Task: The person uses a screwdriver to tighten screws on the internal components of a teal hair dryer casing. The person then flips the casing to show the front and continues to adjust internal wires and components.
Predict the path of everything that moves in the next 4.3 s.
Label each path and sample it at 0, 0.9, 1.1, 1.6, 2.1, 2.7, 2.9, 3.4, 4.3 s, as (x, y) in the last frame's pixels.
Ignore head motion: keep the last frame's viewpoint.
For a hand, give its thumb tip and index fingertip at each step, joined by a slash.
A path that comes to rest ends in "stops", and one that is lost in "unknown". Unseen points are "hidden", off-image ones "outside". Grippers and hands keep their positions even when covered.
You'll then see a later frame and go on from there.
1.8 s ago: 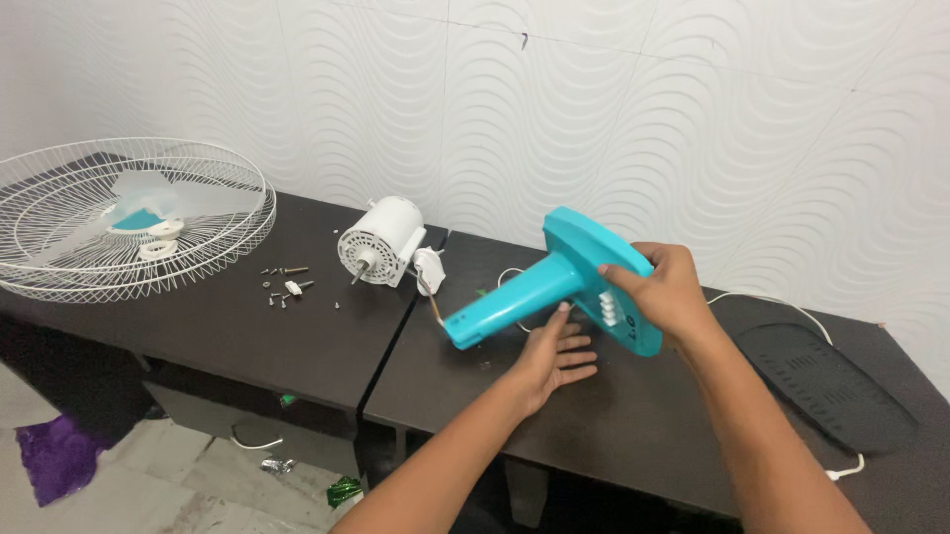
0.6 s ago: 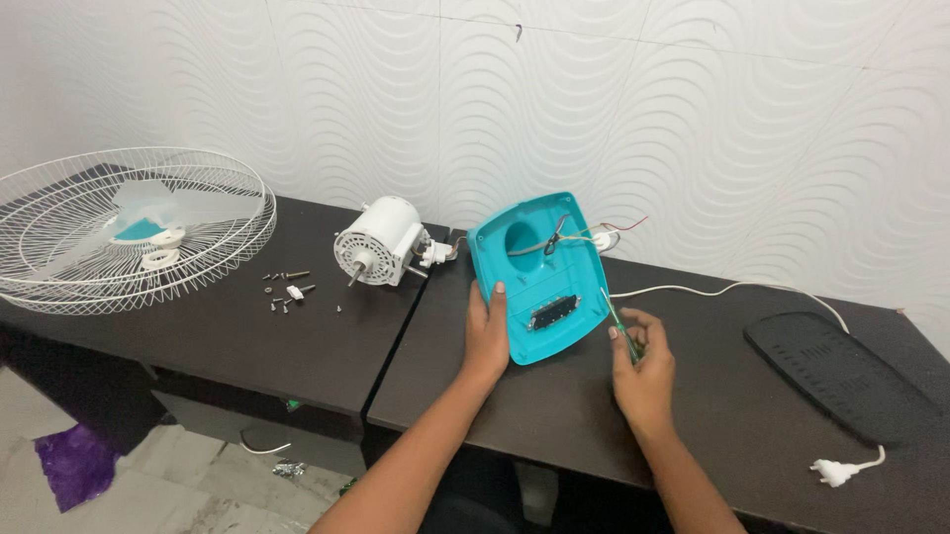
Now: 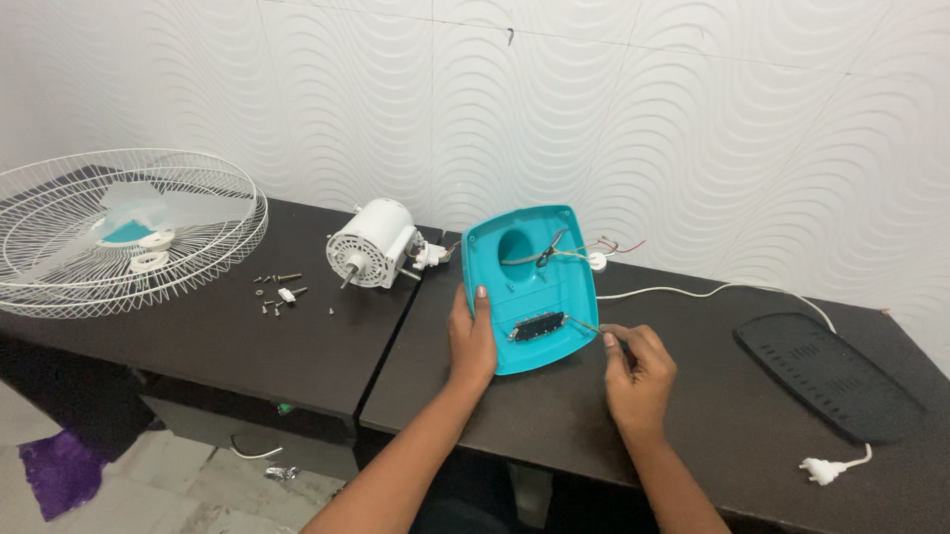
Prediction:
green-handled screwdriver: (606, 334) (605, 340) (599, 336) (606, 341) (552, 351) (549, 354) (549, 353) (545, 356) (645, 316)
left hand: (481, 286)/(487, 283) (485, 288)/(493, 291) (486, 288)/(493, 292) (488, 288)/(491, 288) (501, 293)/(501, 293) (502, 294)/(501, 296) (501, 294)/(500, 297) (500, 300)/(498, 295) (501, 299)/(493, 288)
right hand: (608, 337)/(604, 328) (607, 336)/(604, 330) (601, 337)/(600, 332) (614, 334)/(608, 346) (555, 361)/(552, 345) (554, 363)/(550, 349) (552, 362)/(551, 349) (547, 366)/(546, 351) (639, 323)/(631, 306)

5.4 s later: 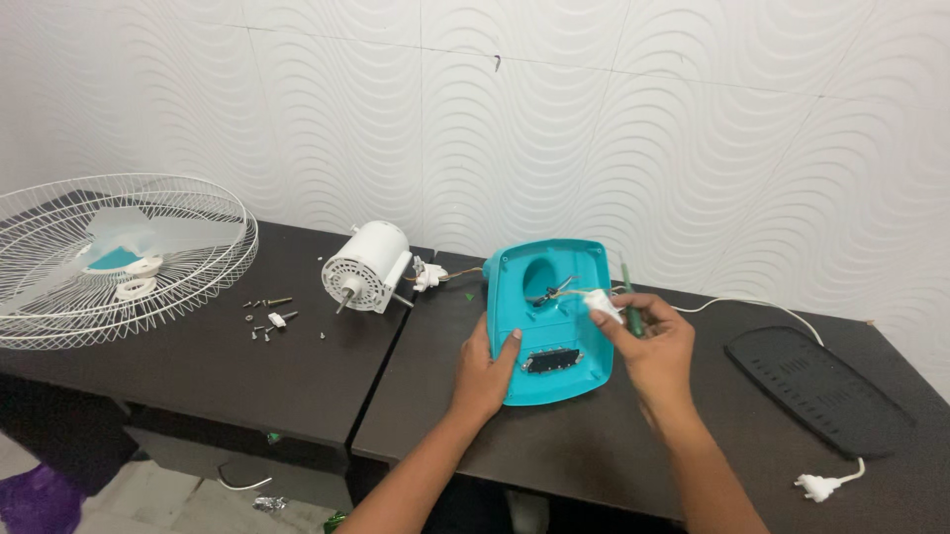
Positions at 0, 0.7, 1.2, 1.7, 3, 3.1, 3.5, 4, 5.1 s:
green-handled screwdriver: (631, 301) (607, 326) (587, 295) (577, 300) (633, 306) (622, 300) (566, 295) hidden (590, 303)
white cylindrical capacitor: (603, 306) (593, 344) (570, 312) (557, 330) (556, 341) (556, 341) (556, 341) (556, 341) (556, 332)
left hand: (516, 331)/(511, 316) (526, 341)/(494, 299) (523, 343)/(494, 292) (522, 344)/(496, 291) (525, 351)/(530, 306) stops
right hand: (598, 317)/(609, 305) (583, 350)/(598, 333) (574, 329)/(575, 300) (543, 341)/(557, 310) (614, 324)/(622, 322) (601, 317)/(609, 314) (555, 314)/(558, 307) (557, 298)/(554, 283) (568, 337)/(580, 320)

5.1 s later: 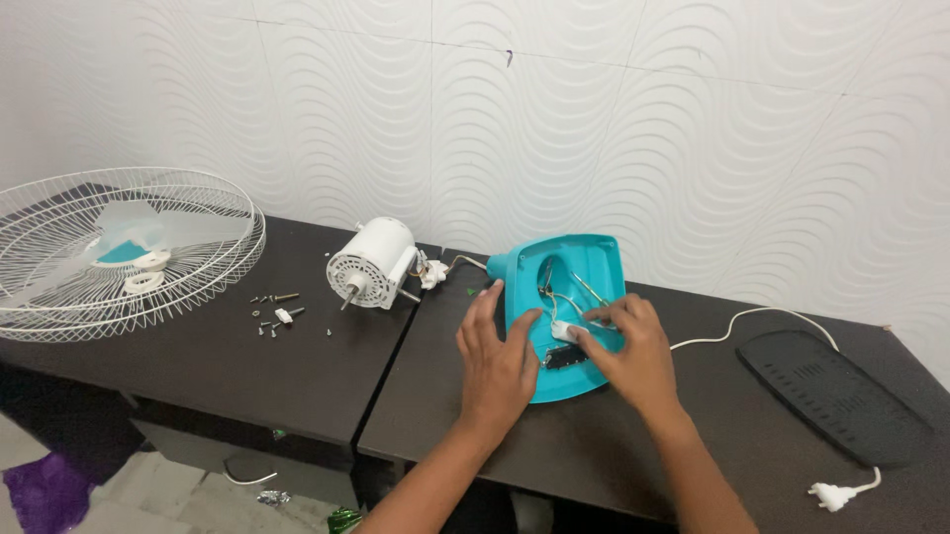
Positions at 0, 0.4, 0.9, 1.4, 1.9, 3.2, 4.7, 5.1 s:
teal plastic fan base: (564, 314) (568, 309) (563, 312) (551, 310) (551, 308) (529, 313) (525, 308) (524, 301)
green-handled screwdriver: (600, 301) (614, 309) (610, 308) (620, 301) (630, 293) (615, 321) (599, 296) (552, 313)
white cylindrical capacitor: (566, 331) (573, 332) (584, 333) (570, 330) (570, 317) (541, 316) (537, 317) (530, 324)
left hand: (530, 348)/(539, 311) (575, 327)/(572, 326) (560, 326)/(564, 320) (545, 332)/(547, 327) (549, 327)/(553, 309) (526, 328)/(530, 303) (528, 325)/(524, 303) (518, 323)/(519, 313)
right hand: (577, 336)/(590, 319) (595, 334)/(602, 318) (602, 329)/(600, 316) (583, 268)/(586, 259) (603, 298)/(609, 288) (586, 318)/(595, 312) (557, 335)/(582, 311) (535, 339)/(544, 321)

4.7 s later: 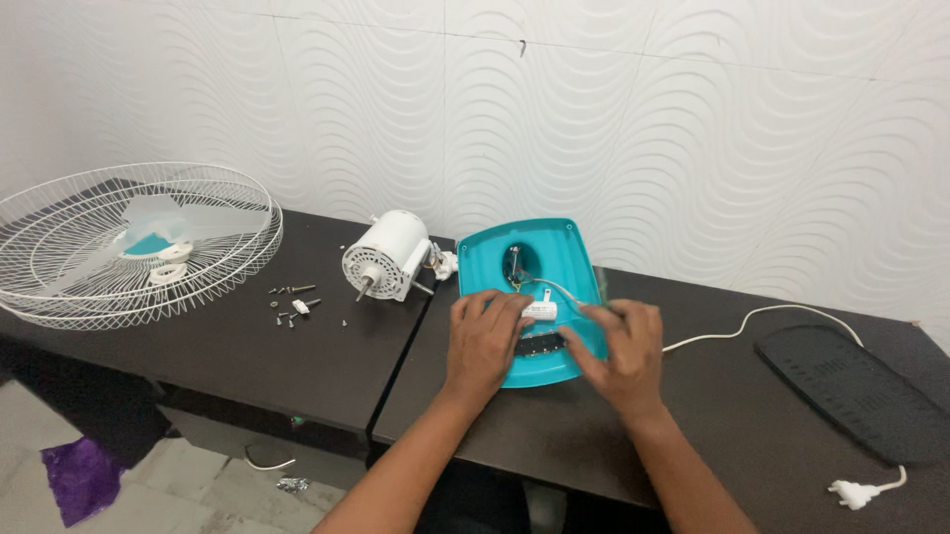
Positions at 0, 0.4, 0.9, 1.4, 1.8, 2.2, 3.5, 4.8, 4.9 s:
teal plastic fan base: (530, 301) (529, 294) (552, 301) (549, 298) (550, 296) (549, 294) (546, 294) (554, 301) (557, 306)
green-handled screwdriver: (604, 291) (557, 307) (560, 314) (564, 317) (563, 313) (572, 332) (566, 312) (596, 313) (602, 313)
white cylindrical capacitor: (540, 310) (534, 317) (537, 320) (537, 318) (537, 315) hidden (541, 316) (572, 312) (571, 317)
left hand: (532, 318)/(529, 296) (523, 316)/(524, 306) (471, 308)/(465, 296) (349, 324)/(338, 319) (390, 324)/(395, 311) (554, 321)/(561, 297) (552, 323)/(541, 302) (556, 311)/(557, 298) (565, 317)/(565, 290)
right hand: (562, 329)/(587, 305) (539, 332)/(548, 314) (551, 343)/(551, 327) (551, 338)/(553, 323) (551, 333)/(552, 320) (556, 332)/(559, 321) (555, 332)/(559, 322) (578, 318)/(582, 314) (587, 314)/(590, 314)

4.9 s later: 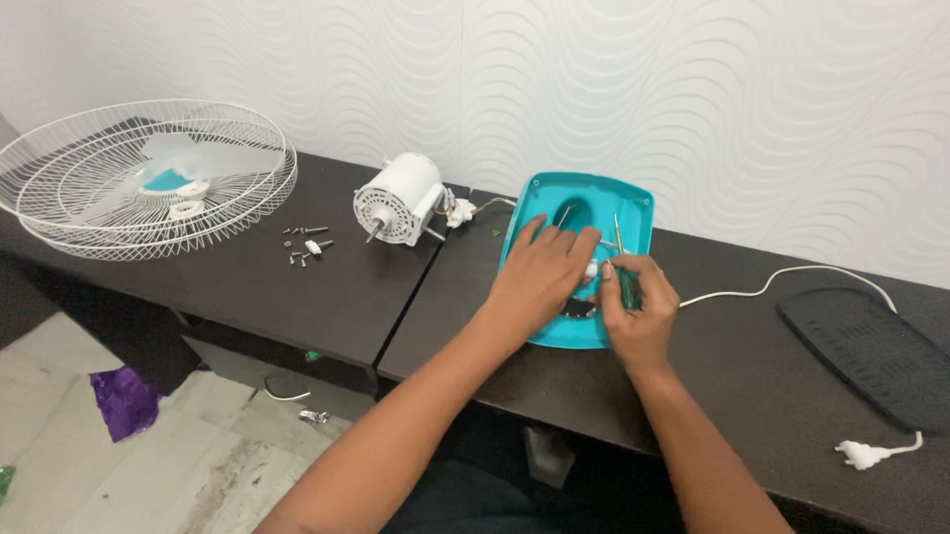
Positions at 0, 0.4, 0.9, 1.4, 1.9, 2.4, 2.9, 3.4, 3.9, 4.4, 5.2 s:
green-handled screwdriver: (623, 267) (629, 264) (632, 264) (622, 262) (626, 269) (620, 253) (613, 250) (622, 244) (617, 246) (617, 261) (620, 255)
white cylindrical capacitor: (591, 270) (577, 273) (587, 293) (587, 270) (596, 274) (584, 268) stops
left hand: (584, 270)/(587, 242) (573, 287)/(582, 268) (567, 300)/(586, 285) (584, 274)/(587, 253) (587, 282)/(592, 259) (564, 279)/(580, 258) (566, 281)/(579, 262) (570, 287)/(580, 260) (573, 286)/(578, 257) (568, 283)/(578, 260) (591, 297)/(582, 256)

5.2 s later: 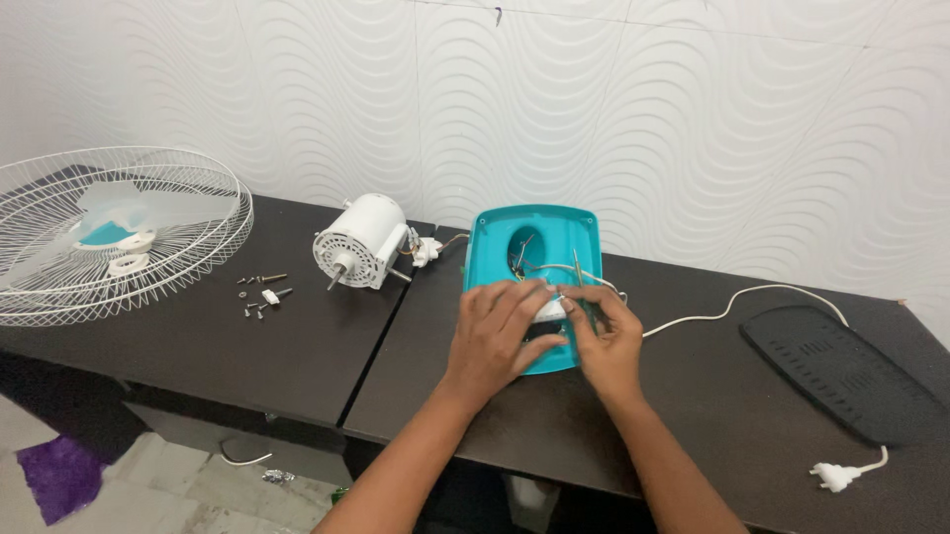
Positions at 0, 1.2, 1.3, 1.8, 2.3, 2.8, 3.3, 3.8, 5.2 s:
green-handled screwdriver: (582, 288) (591, 297) (591, 297) (579, 265) (579, 262) (578, 262) (580, 262) (575, 259) hidden
left hand: (557, 334)/(544, 294) (508, 286)/(485, 256) (508, 287)/(485, 255) (507, 286)/(484, 255) (505, 286)/(481, 256) (506, 287)/(484, 257) (548, 333)/(522, 264) (540, 327)/(535, 298) (532, 300)/(542, 273)
right hand: (567, 304)/(566, 295) (570, 300)/(571, 295) (570, 299)/(571, 293) (571, 290)/(574, 286) (568, 291)/(573, 287) (569, 291)/(573, 287) (576, 288)/(573, 287) (573, 288)/(573, 287) (566, 282)/(569, 279)

